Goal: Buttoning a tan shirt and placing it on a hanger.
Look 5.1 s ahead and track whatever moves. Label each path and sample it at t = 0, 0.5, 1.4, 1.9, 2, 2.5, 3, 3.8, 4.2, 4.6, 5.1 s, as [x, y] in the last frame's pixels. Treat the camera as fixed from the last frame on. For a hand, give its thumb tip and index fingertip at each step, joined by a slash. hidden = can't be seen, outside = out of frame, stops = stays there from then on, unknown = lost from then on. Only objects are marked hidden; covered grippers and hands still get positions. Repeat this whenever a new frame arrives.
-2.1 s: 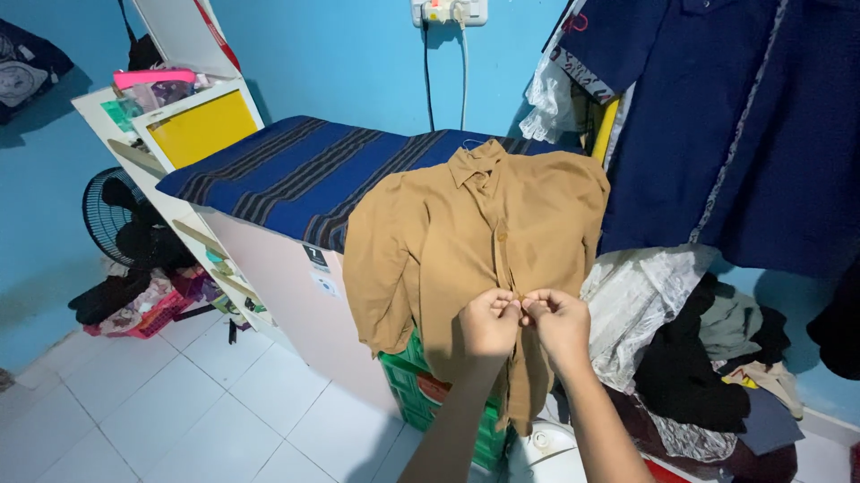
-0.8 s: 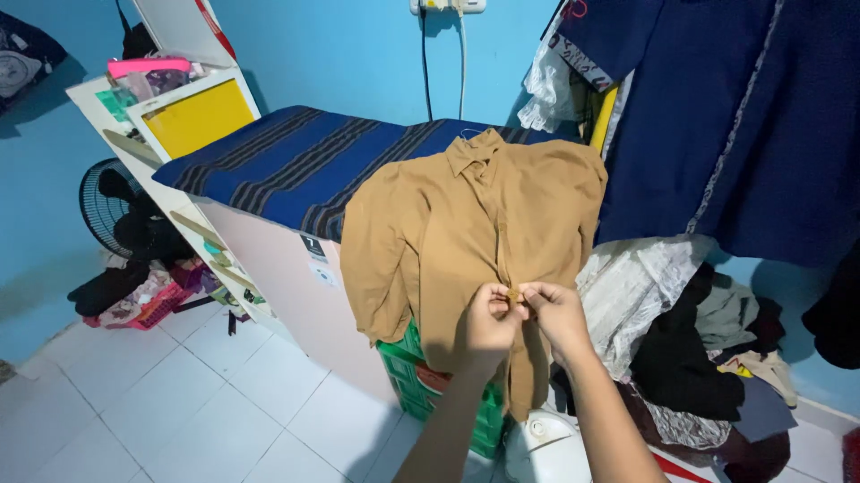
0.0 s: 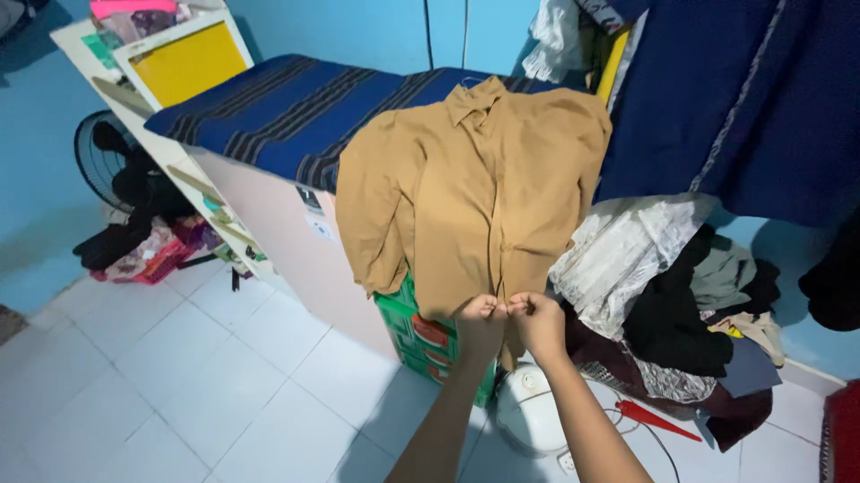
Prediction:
tan button-up shirt: [486, 199] [479, 195] [476, 203] [474, 203] [477, 203] [474, 200] [472, 202] [466, 201] [466, 201] [466, 201] [498, 207]
left hand: [501, 307]/[498, 306] [501, 306]/[498, 306] [502, 311]/[500, 312] [502, 309]/[500, 310] [498, 303]/[497, 302] [494, 300]/[495, 303] [494, 307]/[489, 310] [491, 279]/[486, 260] [470, 260]/[455, 229] [395, 235]/[377, 211] [350, 275]/[343, 270]
right hand: [516, 304]/[516, 301] [514, 305]/[514, 299] [508, 307]/[506, 307] [510, 303]/[512, 303] [526, 305]/[523, 302] [504, 312]/[505, 307] [510, 312]/[509, 309] [512, 295]/[523, 263] [493, 279]/[506, 236] [420, 269]/[424, 233] [399, 282]/[409, 269]

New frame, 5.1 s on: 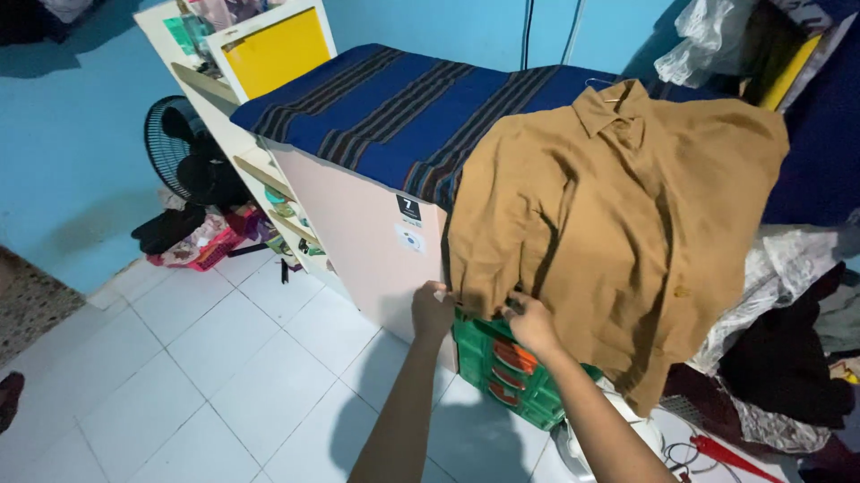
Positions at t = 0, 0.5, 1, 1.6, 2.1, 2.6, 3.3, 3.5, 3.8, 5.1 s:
tan button-up shirt: [625, 235] [645, 234] [653, 240] [626, 266] [657, 302] [677, 333] [667, 324] [667, 324] [667, 324] [589, 260]
left hand: [449, 296]/[441, 290] [460, 308]/[459, 311] [463, 342]/[450, 351] [462, 376]/[455, 383] [477, 420]/[471, 423] [462, 439]/[455, 460] [503, 436]/[503, 408] [530, 424]/[530, 387] [624, 396]/[622, 348] [736, 317]/[704, 282]
right hand: [504, 308]/[512, 293] [512, 323]/[510, 309] [531, 355]/[532, 360] [527, 374]/[526, 360] [539, 411]/[550, 400] [547, 427]/[552, 428] [552, 428]/[553, 403] [569, 425]/[569, 394] [627, 394]/[629, 366] [714, 262]/[708, 263]

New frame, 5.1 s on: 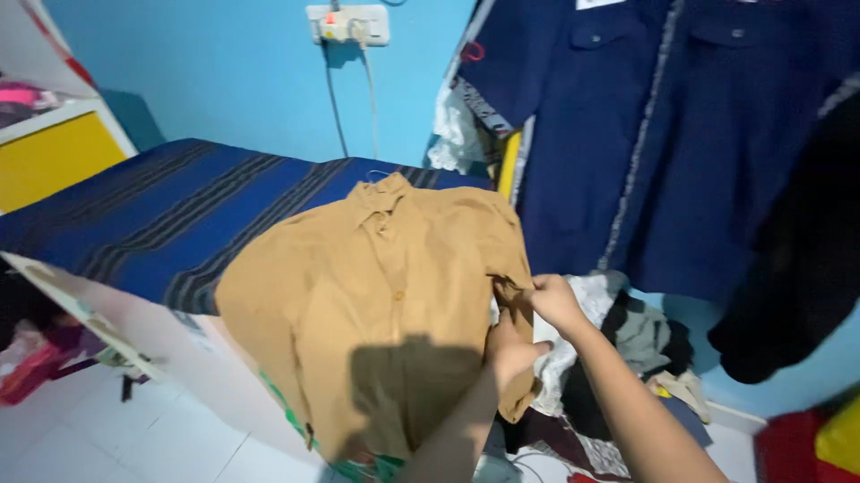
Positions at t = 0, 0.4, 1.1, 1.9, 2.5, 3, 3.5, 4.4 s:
tan button-up shirt: [390, 315] [371, 321] [381, 337] [383, 332] [382, 322] [378, 319] [372, 321] [376, 294]
left hand: [551, 346]/[524, 316] [547, 295]/[556, 293] [637, 367]/[621, 348] [615, 354]/[603, 340] [577, 321]/[573, 307] [588, 346]/[588, 341] [604, 386]/[606, 382] [572, 359]/[574, 361]
right hand: [525, 295]/[523, 297] [594, 336]/[591, 319] [661, 361]/[645, 345] [616, 347]/[625, 341] [615, 351]/[601, 337] [624, 333]/[629, 328] [650, 332]/[652, 327] [647, 342]/[646, 333]

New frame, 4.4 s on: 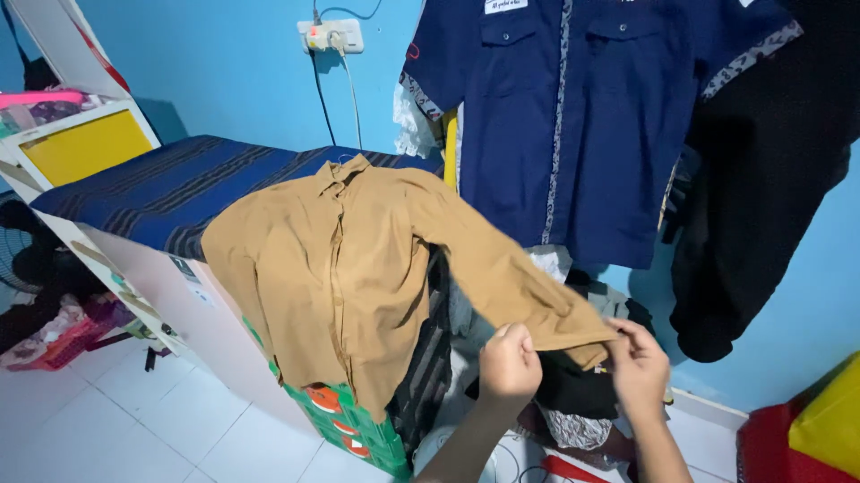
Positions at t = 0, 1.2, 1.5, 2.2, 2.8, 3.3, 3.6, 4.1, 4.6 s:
tan button-up shirt: [336, 275] [338, 270] [359, 282] [363, 277] [374, 281] [360, 258] [367, 256] [502, 281] [705, 409]
thin wire hanger: [344, 160] [344, 160] [344, 160] [344, 160] [345, 164] [335, 124] [362, 86] [546, 36] [763, 102]
left hand: [523, 344]/[524, 345] [526, 354]/[520, 345] [511, 318]/[480, 296] [326, 201]/[315, 185] [321, 196]/[319, 196] [299, 165]/[296, 167] [313, 134]/[309, 135] [432, 112]/[428, 109] [562, 186]/[558, 186]
right hand: [604, 334]/[604, 326] [605, 373]/[584, 353] [596, 345]/[580, 320] [428, 217]/[417, 201] [414, 186]/[411, 176] [425, 162]/[430, 158] [467, 135]/[470, 127] [682, 124]/[681, 110] [830, 114]/[829, 39]

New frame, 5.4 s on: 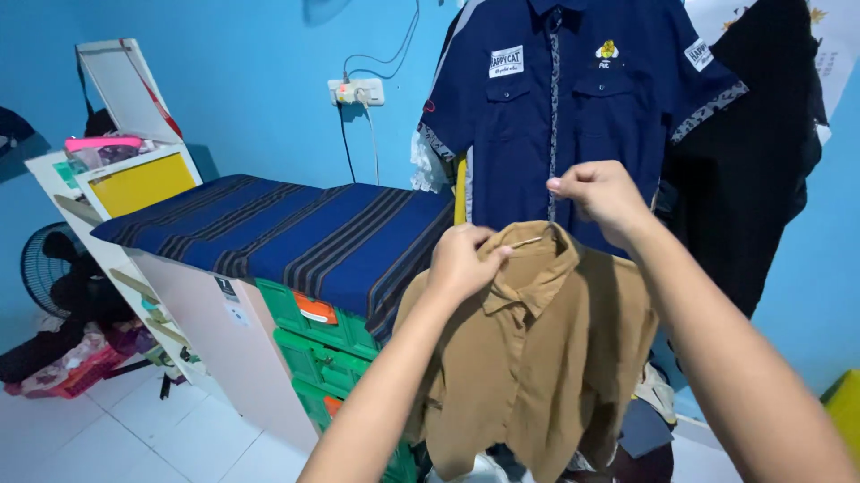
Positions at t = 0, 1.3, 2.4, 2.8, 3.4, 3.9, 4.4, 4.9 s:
tan button-up shirt: [527, 356] [505, 349] [527, 375] [564, 370] [609, 371] [609, 370] [628, 358] [610, 364]
thin wire hanger: [551, 225] [503, 205] [563, 239] [629, 225] [672, 224] [690, 233] [686, 211] [695, 228]
left hand: [507, 249]/[497, 241] [494, 220]/[487, 219] [548, 250]/[543, 251] [505, 268]/[495, 253] [495, 286]/[485, 272] [488, 271]/[478, 263] [521, 341]/[498, 288] [473, 281]/[473, 281]
right hand: [549, 183]/[559, 198] [628, 295]/[622, 275] [571, 196]/[587, 213] [633, 172]/[653, 193] [679, 178]/[698, 194] [702, 185]/[729, 198] [693, 160]/[718, 173] [698, 180]/[725, 190]

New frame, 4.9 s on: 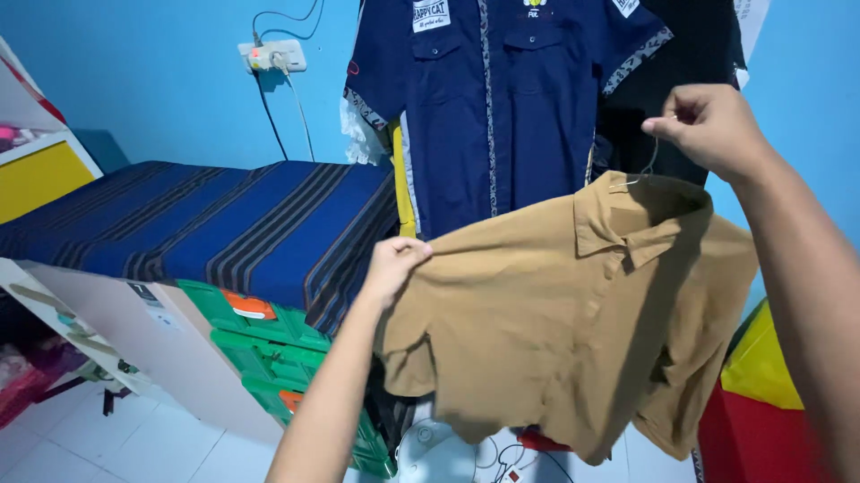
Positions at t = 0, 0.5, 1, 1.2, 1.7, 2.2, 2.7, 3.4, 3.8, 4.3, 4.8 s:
tan button-up shirt: [571, 315] [550, 319] [543, 330] [535, 331] [557, 315] [570, 296] [571, 299] [566, 299] [552, 289] [559, 309] [535, 315]
thin wire hanger: [642, 173] [611, 190] [540, 203] [546, 200] [577, 180] [609, 145] [636, 146] [578, 153] [575, 164] [559, 183] [538, 172]
left hand: [431, 250]/[432, 250] [419, 241]/[416, 244] [515, 230]/[504, 233] [506, 228]/[492, 229] [449, 264]/[436, 249] [468, 286]/[451, 290] [444, 291]/[442, 292] [554, 283]/[554, 276] [549, 282]/[551, 254] [516, 207]/[512, 210] [493, 193]/[488, 198]
right hand: [644, 123]/[669, 131] [606, 152]/[638, 160] [534, 162]/[551, 171] [544, 157]/[562, 166] [578, 133]/[593, 139] [618, 88]/[634, 97] [653, 82]/[668, 85] [581, 103]/[596, 107] [576, 121]/[587, 129] [560, 142]/[571, 151] [603, 220]/[598, 219]

